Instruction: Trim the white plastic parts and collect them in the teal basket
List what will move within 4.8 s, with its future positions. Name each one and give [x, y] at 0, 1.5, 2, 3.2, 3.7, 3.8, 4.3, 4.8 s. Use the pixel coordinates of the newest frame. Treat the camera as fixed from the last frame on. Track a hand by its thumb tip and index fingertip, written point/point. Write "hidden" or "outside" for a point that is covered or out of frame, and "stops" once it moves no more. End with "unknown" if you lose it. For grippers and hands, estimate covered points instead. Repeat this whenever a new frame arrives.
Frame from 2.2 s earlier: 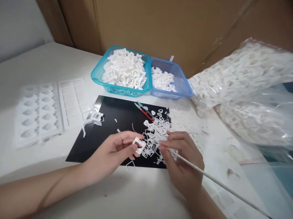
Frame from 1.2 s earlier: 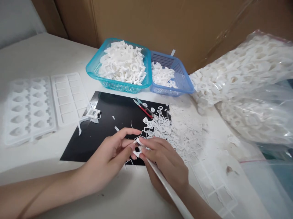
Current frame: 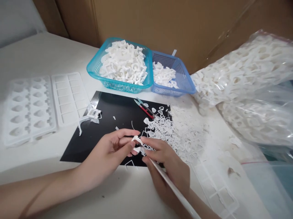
long white craft knife: [170, 184] [169, 182] [185, 188] [192, 185] [206, 180] [202, 180] [199, 177] [194, 175]
small white plastic part: [138, 145] [137, 141] [135, 139] [125, 149] [130, 147] [130, 147] [123, 122] hidden
left hand: [139, 141]/[140, 134] [138, 138]/[136, 133] [136, 140]/[133, 137] [135, 145]/[122, 148] [139, 146]/[132, 143] [140, 145]/[133, 142] [134, 122]/[127, 118] [130, 56]/[131, 50]
right hand: [146, 155]/[144, 155] [164, 142]/[156, 139] [152, 157]/[150, 157] [161, 142]/[154, 138] [155, 149]/[153, 151] [153, 153]/[151, 154] [159, 144]/[155, 143] [164, 141]/[162, 138]

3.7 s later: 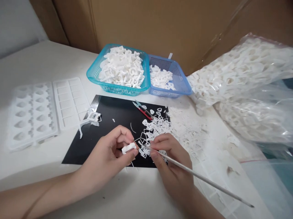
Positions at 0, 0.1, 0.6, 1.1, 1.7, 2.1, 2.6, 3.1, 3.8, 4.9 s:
long white craft knife: [201, 177] [196, 177] [195, 175] [190, 174] [209, 177] [239, 177] [179, 184] [172, 187] [188, 180] [153, 192]
small white plastic part: [129, 148] [129, 148] [122, 124] hidden hidden hidden hidden hidden hidden hidden
small white plastic part: [94, 117] [94, 117] [94, 117] [94, 117] [94, 117] [91, 119] [132, 139] [134, 140] [133, 144] [133, 143]
left hand: [138, 147]/[131, 144] [138, 146]/[132, 143] [132, 124]/[126, 121] [128, 62]/[129, 56] [154, 172]/[152, 131] [103, 127]/[100, 114] [126, 141]/[132, 134] [129, 144]/[135, 136] [132, 150]/[133, 139] [129, 148]/[130, 140]
right hand: [153, 149]/[151, 151] [151, 153]/[149, 154] [157, 144]/[153, 143] [162, 141]/[160, 139] [171, 142]/[168, 140] [188, 141]/[185, 144] [144, 158]/[142, 164] [141, 154]/[140, 159] [169, 138]/[164, 135] [137, 153]/[135, 160]

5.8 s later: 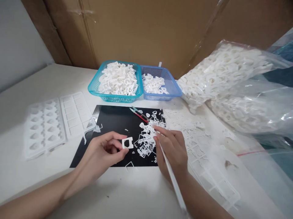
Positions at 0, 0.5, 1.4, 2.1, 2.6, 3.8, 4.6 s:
long white craft knife: [172, 175] [165, 179] [169, 175] [143, 194] [153, 191] [147, 181] [181, 152]
small white plastic part: [128, 143] [132, 144] [131, 148] [131, 148] [130, 149] [131, 147] [126, 144]
left hand: [128, 146]/[125, 141] [135, 150]/[127, 147] [125, 143]/[122, 143] [129, 147]/[127, 147] [129, 142]/[136, 142] [133, 147]/[139, 140] [125, 142]/[127, 138]
right hand: [156, 136]/[152, 137] [139, 155]/[135, 155] [138, 152]/[135, 152] [135, 157]/[131, 161] [136, 156]/[129, 156] [135, 151]/[132, 157] [164, 129]/[161, 128]

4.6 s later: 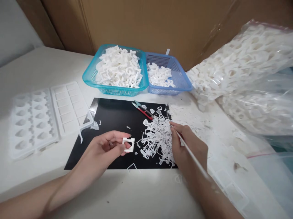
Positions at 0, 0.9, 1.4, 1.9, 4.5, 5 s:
long white craft knife: [195, 158] [177, 179] [156, 192] [199, 170] [186, 153] hidden
clear zip bag with red seal: [272, 181] [272, 181] [272, 181] [272, 181] hidden [150, 108]
left hand: [128, 143]/[129, 138] [134, 148]/[126, 147] [135, 147]/[128, 147] [137, 148]/[135, 143] [151, 130]/[157, 95] unknown
right hand: [173, 130]/[170, 128] [145, 159]/[141, 157] [145, 157]/[133, 153] [166, 139]/[159, 137] unknown

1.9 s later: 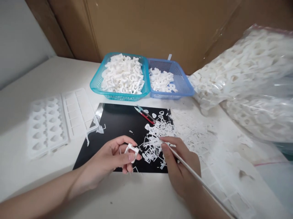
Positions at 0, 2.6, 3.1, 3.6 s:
long white craft knife: [196, 176] [184, 159] hidden hidden
clear zip bag with red seal: [276, 187] hidden [155, 123] [168, 207]
left hand: [138, 152]/[136, 147] [150, 136]/[157, 103] unknown

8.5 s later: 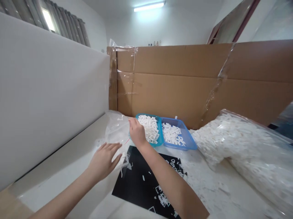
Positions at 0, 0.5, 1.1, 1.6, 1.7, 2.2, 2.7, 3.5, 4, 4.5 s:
clear zip bag with red seal: [115, 131] [116, 126] [115, 124] [118, 123] [116, 123] [116, 121] [118, 129] [118, 129] [119, 128] [112, 122]
handful of white plastic parts: hidden hidden hidden hidden hidden hidden [144, 127] [147, 113] [125, 127] [111, 126]
left hand: [120, 150]/[122, 142] [123, 143]/[125, 136] [125, 136]/[124, 132] [129, 143]/[128, 138] [124, 140]/[124, 137] [109, 115]/[110, 110] [111, 125]/[120, 116] [119, 123]/[127, 114] [114, 121]/[125, 114] [104, 114]/[112, 105]
right hand: [126, 123]/[127, 120] [124, 117]/[126, 116] [120, 126]/[123, 124] [126, 122]/[128, 118] [125, 123]/[128, 121] [142, 141]/[142, 121] [141, 129]/[141, 125] [141, 112]/[141, 112] [116, 122]/[118, 121] unknown

